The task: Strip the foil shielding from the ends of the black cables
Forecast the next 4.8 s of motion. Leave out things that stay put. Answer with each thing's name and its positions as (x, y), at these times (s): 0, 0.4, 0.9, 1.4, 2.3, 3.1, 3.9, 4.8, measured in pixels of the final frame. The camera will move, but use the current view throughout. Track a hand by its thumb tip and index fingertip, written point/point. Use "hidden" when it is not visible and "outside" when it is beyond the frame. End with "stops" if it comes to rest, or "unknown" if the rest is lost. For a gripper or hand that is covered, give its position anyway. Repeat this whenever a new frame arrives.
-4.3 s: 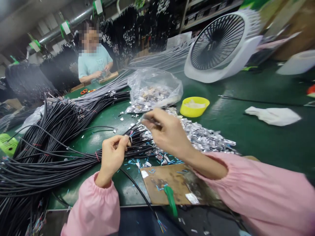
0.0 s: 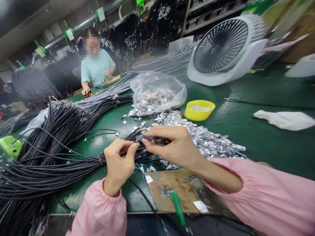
small dark thread snips: (158, 141) (153, 157) (156, 141) (157, 141) (156, 137) (156, 133) (168, 121) (156, 135)
black cable with foil-shielded end: (137, 143) (134, 143) (136, 142) (136, 142) (135, 140) (130, 138) hidden hidden
left hand: (136, 143)/(136, 148) (133, 141)/(132, 147) (135, 143)/(134, 148) (135, 143)/(134, 149) (136, 142)/(135, 148) (138, 140)/(136, 151) (140, 141)/(142, 140) (134, 136)/(131, 139)
right hand: (145, 138)/(143, 144) (146, 144)/(139, 148) (143, 140)/(141, 146) (143, 141)/(139, 144) (140, 141)/(132, 135) (140, 134)/(135, 130) (154, 117)/(143, 115) (142, 133)/(137, 125)

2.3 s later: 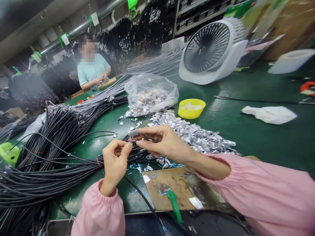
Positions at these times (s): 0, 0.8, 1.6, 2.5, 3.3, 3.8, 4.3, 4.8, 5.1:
small dark thread snips: (150, 138) (150, 133) (160, 121) (150, 135) (157, 138) (156, 145) (156, 157) (154, 138) (150, 139)
black cable with foil-shielded end: hidden hidden hidden (126, 138) (127, 139) (132, 149) (135, 144) (128, 138) (122, 140)
left hand: (131, 143)/(131, 149) (132, 142)/(132, 152) (136, 142)/(138, 141) (128, 138)/(127, 141) (126, 137)/(127, 151) (134, 143)/(127, 162) (137, 144)/(133, 152) (128, 140)/(129, 142) (125, 137)/(124, 152)
right hand: (135, 143)/(127, 136) (135, 135)/(130, 131) (147, 118)/(137, 116) (136, 134)/(131, 127) (138, 133)/(133, 135) (140, 141)/(137, 147) (143, 146)/(142, 153) (139, 133)/(137, 139) (133, 140)/(131, 137)

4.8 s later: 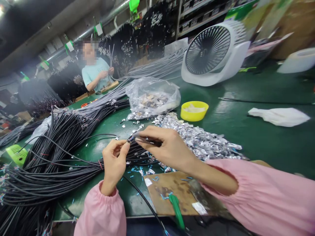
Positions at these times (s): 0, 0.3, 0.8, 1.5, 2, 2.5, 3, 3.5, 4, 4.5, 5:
small dark thread snips: (153, 141) (149, 142) (151, 143) (154, 145) (152, 146) (151, 132) (150, 138) (153, 150) (153, 148) (153, 147) (153, 150)
black cable with foil-shielded end: (128, 141) (122, 143) (126, 144) (127, 145) (133, 147) (131, 150) (132, 151) (127, 148) (126, 149) stops
left hand: (128, 143)/(130, 145) (124, 140)/(125, 154) (126, 142)/(129, 156) (126, 145)/(129, 149) (134, 148)/(135, 154) (129, 150)/(130, 151) (128, 149)/(132, 155) (126, 148)/(127, 151) (124, 149)/(126, 151) (124, 148)/(124, 149) (124, 143)/(127, 159)
right hand: (138, 136)/(136, 141) (132, 143)/(131, 140) (139, 141)/(135, 142) (137, 137)/(133, 139) (138, 143)/(138, 148) (133, 142)/(142, 151) (139, 145)/(145, 153) (138, 148)/(135, 151) (134, 145)/(128, 150) (135, 143)/(129, 148) (135, 146)/(129, 147)

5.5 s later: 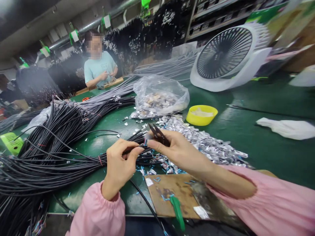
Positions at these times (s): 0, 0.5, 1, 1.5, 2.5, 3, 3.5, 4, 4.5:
small dark thread snips: (159, 135) (151, 140) (159, 132) (150, 142) (161, 137) (160, 144) (159, 157) (165, 144) (166, 145)
left hand: (138, 146)/(139, 149) (138, 144)/(141, 160) (137, 146)/(140, 151) (135, 146)/(141, 155) (137, 145)/(137, 151) (136, 144)/(139, 152) (135, 142)/(136, 150) stops
right hand: (141, 139)/(147, 145) (159, 134)/(151, 135) (142, 132)/(147, 138) (160, 131)/(152, 138) (146, 132)/(144, 137) (147, 138)/(141, 140) (148, 146)/(143, 151) (147, 139)/(144, 142) (147, 140)/(146, 144)

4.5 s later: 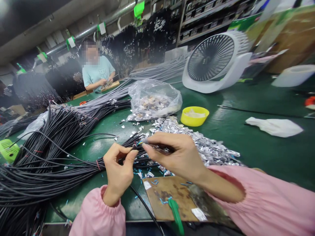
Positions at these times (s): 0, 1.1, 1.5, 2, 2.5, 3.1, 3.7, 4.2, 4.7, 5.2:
small dark thread snips: (162, 148) (162, 149) (163, 147) (159, 155) (158, 141) (158, 148) (159, 150) (160, 148) (158, 146) (156, 138)
black cable with foil-shielded end: (136, 148) (136, 149) (136, 148) (136, 148) (138, 154) (126, 149) (129, 148) (129, 146) (130, 148) (138, 150)
left hand: (135, 149)/(133, 156) (137, 150)/(134, 157) (134, 148)/(134, 154) (139, 150)/(134, 154) (140, 155)/(136, 159) (126, 149)/(125, 154) (128, 150)/(127, 153) (128, 147)/(128, 151) (130, 147)/(130, 154) (136, 150)/(137, 154)
right hand: (144, 144)/(143, 148) (145, 144)/(144, 151) (145, 145)/(144, 150) (143, 149)/(143, 152) (140, 147)/(146, 155) (140, 143)/(132, 144) (140, 146)/(134, 152) (141, 143)/(134, 144) (139, 144)/(141, 145) (139, 149)/(145, 150)

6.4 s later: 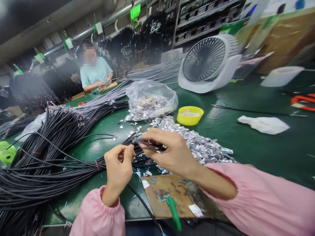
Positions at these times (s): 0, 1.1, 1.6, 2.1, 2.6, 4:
small dark thread snips: (154, 146) (169, 134) (152, 145) (156, 145) (158, 146) (156, 144)
right hand: (143, 141)/(139, 145) (156, 131)/(151, 137) (152, 138)/(145, 145) (142, 141)/(138, 145) (143, 145)/(140, 147) (143, 145)/(148, 153)

